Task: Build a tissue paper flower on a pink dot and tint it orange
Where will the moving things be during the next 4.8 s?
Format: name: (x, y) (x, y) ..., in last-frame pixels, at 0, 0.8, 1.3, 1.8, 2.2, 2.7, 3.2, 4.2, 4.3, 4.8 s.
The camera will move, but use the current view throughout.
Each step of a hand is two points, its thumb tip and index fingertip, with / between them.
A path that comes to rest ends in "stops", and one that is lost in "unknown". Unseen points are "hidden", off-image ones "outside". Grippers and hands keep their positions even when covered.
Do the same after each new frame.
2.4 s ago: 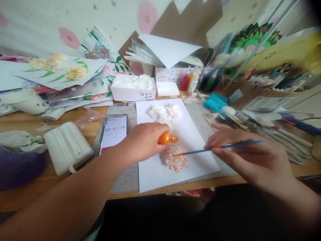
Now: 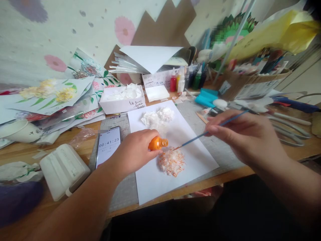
thin blue paintbrush: (210, 131) (212, 135) (213, 135) (208, 137) (212, 134) (244, 124) (233, 132) (219, 131) (223, 127) (225, 124)
right hand: (206, 130)/(209, 130) (207, 136)/(212, 136) (205, 138)/(210, 139) (203, 137)/(208, 141) (203, 135)/(207, 141) (230, 127)/(235, 129) (219, 137)/(220, 137) (218, 129)/(221, 130) (229, 122)/(230, 124) unknown

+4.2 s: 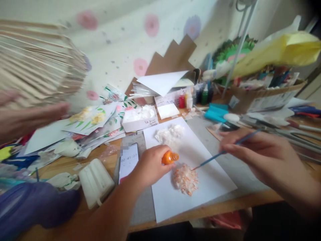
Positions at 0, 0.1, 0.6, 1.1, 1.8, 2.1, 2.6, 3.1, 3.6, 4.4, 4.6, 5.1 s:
small orange paint bottle: (170, 158) (169, 156) (168, 156) (166, 156) (166, 157) (165, 155) (165, 153) (160, 147) stops
thin blue paintbrush: (226, 150) (229, 146) (231, 143) (234, 140) (220, 150) (221, 149) (225, 148) (230, 154) (221, 157) (226, 155) (224, 157) (227, 156)
left hand: (173, 164)/(170, 160) (173, 164)/(169, 160) (174, 163)/(167, 158) (181, 166)/(174, 158) (182, 169)/(175, 159) (180, 165)/(174, 158) (176, 160)/(170, 155) (173, 152)/(167, 149) stops
right hand: (224, 148)/(227, 149) (234, 141)/(235, 143) unknown

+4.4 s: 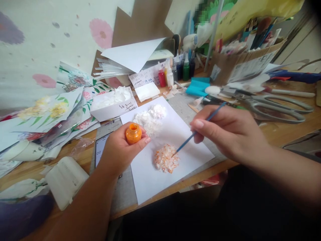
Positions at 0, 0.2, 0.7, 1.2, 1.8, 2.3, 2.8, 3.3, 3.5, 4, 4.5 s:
thin blue paintbrush: (199, 129) (197, 132) (200, 130) (199, 131) (193, 134) (192, 136) (190, 138) (182, 142) (180, 144) (184, 138) (185, 132)
right hand: (190, 126)/(195, 136) (189, 131)/(195, 139) (189, 129)/(195, 140) (191, 130)/(195, 138) (188, 135)/(191, 139) (187, 136)/(189, 142) (185, 139)/(185, 146) (182, 140)/(180, 147) (180, 144)/(176, 148) (186, 133)/(183, 138) (186, 128)/(183, 132)

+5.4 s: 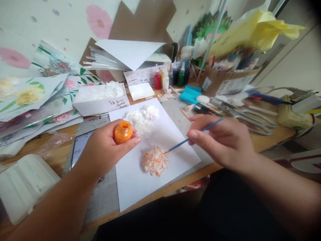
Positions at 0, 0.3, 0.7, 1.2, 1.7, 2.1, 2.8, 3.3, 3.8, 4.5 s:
small orange paint bottle: (123, 132) (123, 132) (123, 133) (131, 139) (139, 148) (138, 145) (133, 140) stops
thin blue paintbrush: (194, 136) (198, 136) (191, 138) (222, 117) (185, 143) (205, 125) (200, 134) (194, 134) (194, 136) (201, 135)
left hand: (140, 138)/(132, 135) (140, 137)/(133, 134) (141, 138)/(133, 135) (144, 147)/(138, 142) (141, 152)/(144, 146) (142, 150)/(143, 145) (144, 147)/(138, 140) stops
right hand: (189, 133)/(193, 140) (189, 134)/(196, 140) (182, 139)/(191, 145) (217, 114)/(217, 123) (178, 151)/(177, 149) (204, 121)/(202, 123) (194, 132)/(196, 136) (189, 134)/(191, 137) (187, 134)/(190, 137) (191, 135)/(197, 139)

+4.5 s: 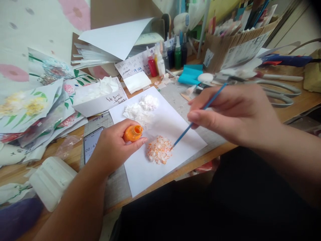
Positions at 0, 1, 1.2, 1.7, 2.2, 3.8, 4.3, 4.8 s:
small orange paint bottle: (133, 133) (132, 133) (133, 133) (135, 133) (139, 132) (142, 130) (140, 131) (139, 131)
thin blue paintbrush: (199, 116) (186, 125) (194, 121) (185, 130) (188, 129) (168, 159) (172, 137) (171, 126)
right hand: (187, 119)/(194, 122) (178, 125)/(186, 131) (182, 121)/(189, 128) (179, 133)/(185, 135) (183, 132)/(178, 137) (171, 161)/(157, 166) (173, 136)/(167, 140) (173, 121)/(169, 124)

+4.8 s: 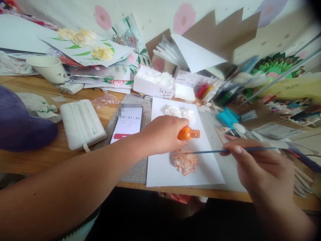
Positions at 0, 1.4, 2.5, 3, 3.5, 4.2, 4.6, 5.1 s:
small orange paint bottle: (188, 133) (179, 131) (177, 130) (177, 129) (179, 133) stops
thin blue paintbrush: (230, 151) (240, 154) (259, 154) (261, 158) (300, 151) (281, 153) (257, 155) (254, 153)
right hand: (233, 148)/(231, 148) (245, 154)/(242, 153) (262, 155)/(257, 156) (264, 158)/(257, 159) (297, 152)/(296, 152) (283, 154)/(287, 153) (259, 152)/(260, 156) (256, 153)/(257, 155)

